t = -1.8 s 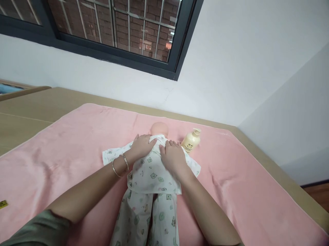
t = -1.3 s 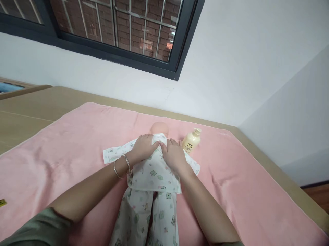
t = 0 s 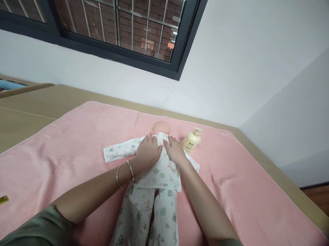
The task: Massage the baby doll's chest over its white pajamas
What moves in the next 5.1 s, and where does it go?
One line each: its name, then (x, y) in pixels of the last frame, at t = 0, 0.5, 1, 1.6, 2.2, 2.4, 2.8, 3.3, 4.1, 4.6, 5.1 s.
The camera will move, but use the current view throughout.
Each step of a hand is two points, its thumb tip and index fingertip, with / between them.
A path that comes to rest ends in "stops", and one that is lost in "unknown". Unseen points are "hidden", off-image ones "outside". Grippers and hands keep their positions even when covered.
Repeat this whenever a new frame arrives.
left hand: (161, 144)/(156, 138) (161, 144)/(157, 140) (159, 140)/(156, 140) (157, 139)/(153, 140) (161, 145)/(156, 138) (161, 144)/(158, 139) (161, 145)/(158, 139) (160, 144)/(157, 138) (156, 137)/(157, 139) (154, 134)/(157, 132) unknown
right hand: (164, 139)/(168, 136) (163, 141)/(165, 139) (161, 144)/(164, 144) (161, 144)/(163, 145) (165, 139)/(165, 140) (165, 139)/(165, 139) (164, 139)/(164, 141) (163, 141)/(162, 141) (162, 141)/(164, 133) (153, 147)/(153, 137) (170, 149)/(164, 135)

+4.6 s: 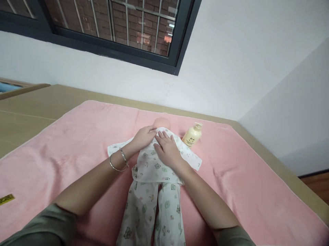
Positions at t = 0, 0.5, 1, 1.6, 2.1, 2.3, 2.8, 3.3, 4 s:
right hand: (155, 143)/(154, 134) (172, 145)/(166, 132) (178, 143)/(169, 133) (179, 141)/(171, 132) (196, 132)/(191, 120) (206, 129)/(204, 117) (197, 130)/(196, 122) (190, 125)/(193, 124) (138, 153)/(151, 124)

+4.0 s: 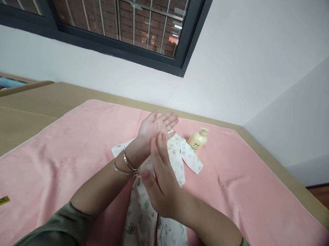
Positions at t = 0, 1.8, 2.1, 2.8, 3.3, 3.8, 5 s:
left hand: (162, 111)/(176, 111) (173, 133)/(180, 123) (155, 124)/(159, 127) (155, 130)/(161, 131) (156, 130)/(161, 132) (163, 137)/(163, 129) (164, 135)/(160, 136)
right hand: (142, 163)/(157, 130) (179, 170)/(194, 132) (162, 139)/(157, 130) (160, 141)/(157, 134) (161, 140)/(159, 132) (168, 135)/(171, 130) (169, 136)/(171, 137)

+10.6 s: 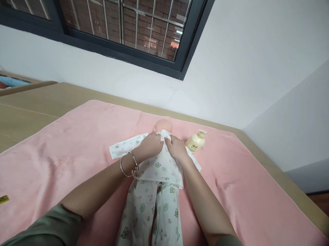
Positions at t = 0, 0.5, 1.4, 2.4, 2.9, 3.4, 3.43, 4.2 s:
left hand: (162, 140)/(161, 140) (163, 141)/(162, 139) (164, 136)/(159, 138) (161, 133)/(159, 133) (159, 132)/(159, 129) (158, 132)/(159, 129) (157, 131)/(159, 129) (171, 130)/(190, 137)
right hand: (166, 137)/(167, 138) (168, 137)/(167, 138) (166, 138)/(166, 140) (166, 137)/(167, 130) (163, 139)/(164, 130) (163, 139)/(163, 130) (163, 139)/(162, 131) (190, 133)/(197, 121)

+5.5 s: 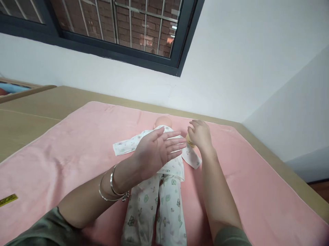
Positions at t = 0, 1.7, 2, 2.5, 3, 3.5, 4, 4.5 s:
right hand: (191, 126)/(189, 122) (138, 206)/(152, 159) (136, 226)/(132, 175) (146, 214)/(149, 166) (129, 194)/(133, 150) (158, 139)/(155, 131) (158, 141)/(155, 133) (156, 142)/(155, 133)

